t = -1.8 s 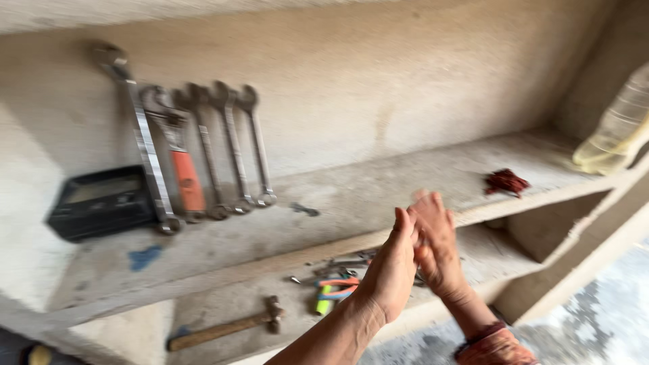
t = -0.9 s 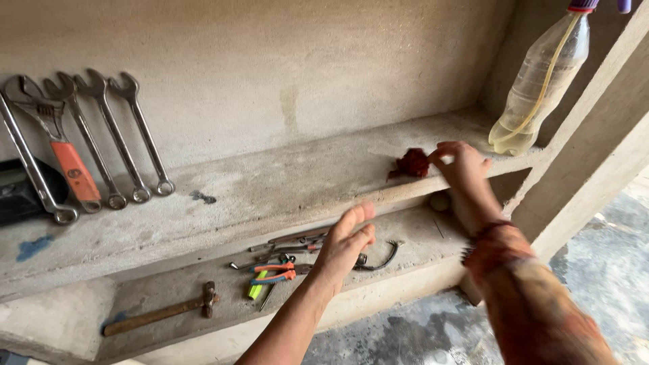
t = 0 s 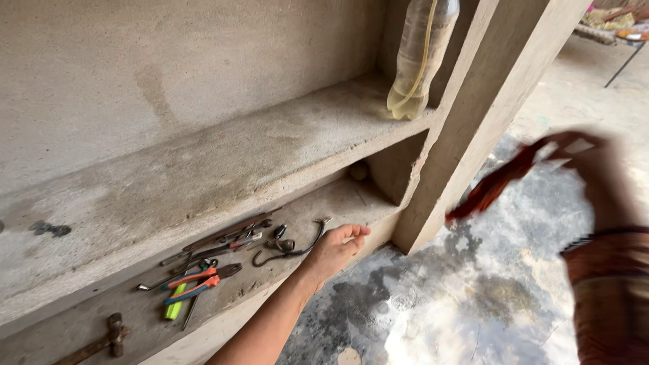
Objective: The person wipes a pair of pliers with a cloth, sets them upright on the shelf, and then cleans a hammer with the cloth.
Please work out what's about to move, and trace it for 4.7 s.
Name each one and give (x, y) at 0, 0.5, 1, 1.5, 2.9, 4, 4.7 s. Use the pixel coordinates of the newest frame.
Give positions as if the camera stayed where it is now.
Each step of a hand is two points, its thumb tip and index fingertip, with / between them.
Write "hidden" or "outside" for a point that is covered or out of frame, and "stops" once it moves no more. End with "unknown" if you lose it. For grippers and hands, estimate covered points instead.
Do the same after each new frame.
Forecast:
dark red cloth: (497, 185) (491, 274) (397, 262) (357, 232) (406, 233) (295, 266) (197, 356)
left hand: (362, 240)/(368, 236) (370, 255)/(374, 255) (388, 236)/(382, 229) (344, 197)/(348, 200) (338, 235)/(341, 236) (281, 267)/(284, 266) (173, 340)/(188, 328)
right hand: (534, 169)/(529, 166) (442, 244)/(443, 247) (408, 198)/(393, 203) (375, 220)/(367, 220) (428, 248)/(423, 248) (347, 246)/(337, 238) (226, 339)/(210, 340)

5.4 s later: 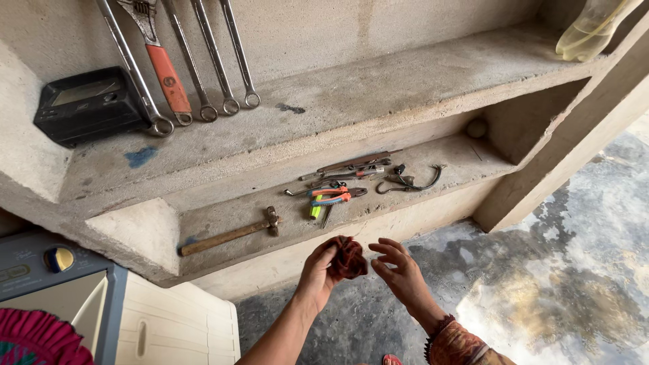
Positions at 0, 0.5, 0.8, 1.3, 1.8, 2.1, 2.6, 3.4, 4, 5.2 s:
dark red cloth: (348, 258) (333, 241) (319, 227) (296, 229) (295, 244) (304, 239) (315, 234) (312, 239) (307, 211) (422, 108)
orange and blue handled pliers: (338, 195) (338, 195) (338, 195) (338, 195) (338, 195) (338, 195) (344, 192) (362, 200) (433, 135) (434, 73)
left hand: (334, 245)/(341, 240) (319, 234)/(323, 228) (305, 223)/(307, 217) (279, 228)/(280, 220) (282, 240)/(284, 235) (294, 236)/(295, 231) (306, 228)/(307, 226) (300, 233)/(304, 229) (293, 208)/(295, 198) (425, 94)/(419, 87)
right hand: (373, 263)/(369, 247) (386, 249)/(381, 241) (414, 234)/(412, 224) (424, 230)/(421, 220) (391, 235)/(388, 226) (363, 222)/(360, 212) (341, 209)/(331, 197) (365, 213)/(356, 203) (435, 152)/(419, 143) (431, 111)/(427, 82)

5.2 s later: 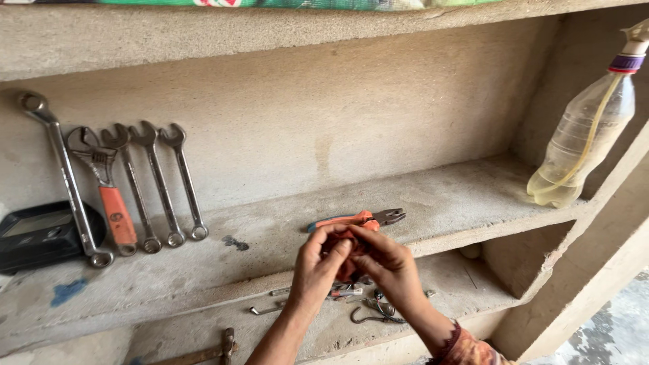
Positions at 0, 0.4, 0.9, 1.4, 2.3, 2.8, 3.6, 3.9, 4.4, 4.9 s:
dark red cloth: (346, 255) (468, 225) (439, 200) (395, 218) (384, 221) (381, 221) (373, 223) stops
left hand: (347, 243)/(347, 232) (358, 251)/(339, 211) (355, 241)/(341, 211) (354, 237)/(333, 201) (354, 238)/(343, 212) stops
right hand: (354, 261)/(352, 229) (480, 229)/(483, 207) (445, 201)/(448, 179) (401, 217)/(391, 205) (397, 228)/(379, 213) (396, 226)/(378, 208) (374, 221)/(372, 216) (372, 222)/(371, 219) (372, 225)/(370, 221) (376, 227)/(374, 225)

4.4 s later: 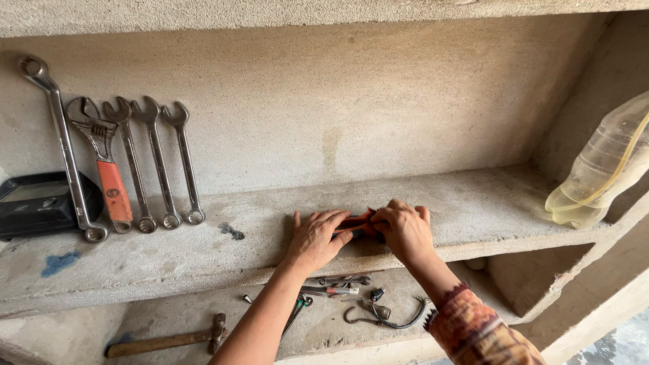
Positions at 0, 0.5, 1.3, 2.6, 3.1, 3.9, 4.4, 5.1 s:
dark red cloth: (373, 223) (375, 227) (377, 229) (386, 227) (386, 228) (371, 228) (384, 226) (355, 235)
right hand: (375, 225)/(374, 220) (380, 227)/(377, 225) (383, 224)/(381, 223) (380, 226)/(380, 221) (381, 229)/(379, 224) (370, 229)/(369, 223) (379, 226)/(377, 220) (351, 232)/(350, 225)

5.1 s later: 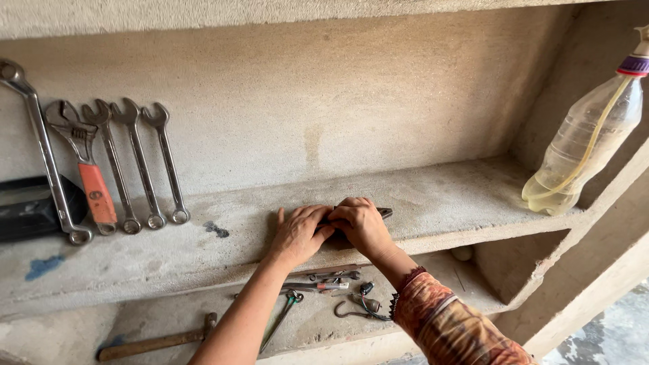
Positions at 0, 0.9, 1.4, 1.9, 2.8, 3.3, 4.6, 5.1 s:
dark red cloth: (338, 228) (356, 216) (401, 220) (453, 231) (409, 207) (370, 199) (354, 210) (354, 212)
left hand: (333, 229)/(328, 209) (334, 231)/(327, 209) (334, 232)/(327, 207) (335, 233)/(329, 209) (320, 200)/(308, 217) (342, 224)/(324, 198) (342, 227)/(323, 203) (343, 227)/(326, 203)
right hand: (334, 226)/(333, 219) (353, 213)/(352, 207) (395, 212)/(393, 206) (445, 216)/(442, 209) (401, 194)/(398, 191) (369, 195)/(364, 189) (353, 210)/(351, 202) (353, 210)/(352, 205)

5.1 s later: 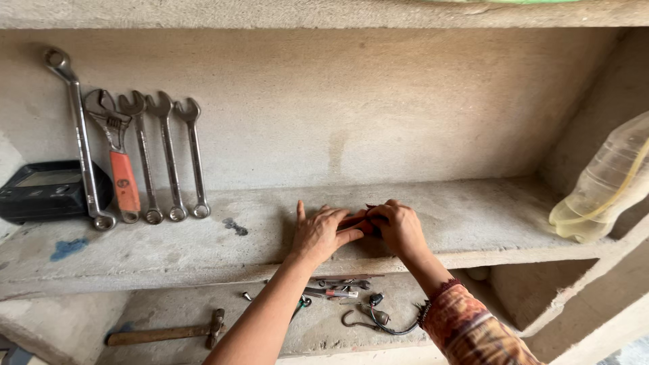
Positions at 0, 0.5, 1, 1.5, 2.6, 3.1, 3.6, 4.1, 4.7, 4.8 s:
dark red cloth: (374, 221) (366, 215) (372, 219) (371, 223) (363, 231) (421, 233) (430, 227) (404, 213) stops
orange and blue handled pliers: (356, 223) (354, 224) (357, 226) (354, 222) (354, 226) (358, 225) (369, 210) (395, 201) (401, 199) (408, 201)
left hand: (363, 235)/(347, 210) (362, 239)/(345, 216) (366, 242)/(350, 221) (362, 238)/(349, 210) (357, 250)/(346, 208) (343, 246)/(335, 233) (369, 199)/(351, 198) (410, 164)/(390, 175) (412, 149)/(401, 164) (422, 154)/(409, 170)
right hand: (374, 219)/(373, 214) (364, 208)/(363, 206) (370, 210)/(368, 209) (373, 221)/(370, 218) (365, 229)/(362, 222) (420, 223)/(417, 216) (438, 217)/(435, 204) (410, 202)/(408, 194) (410, 206)/(418, 192) (414, 199)/(413, 191)

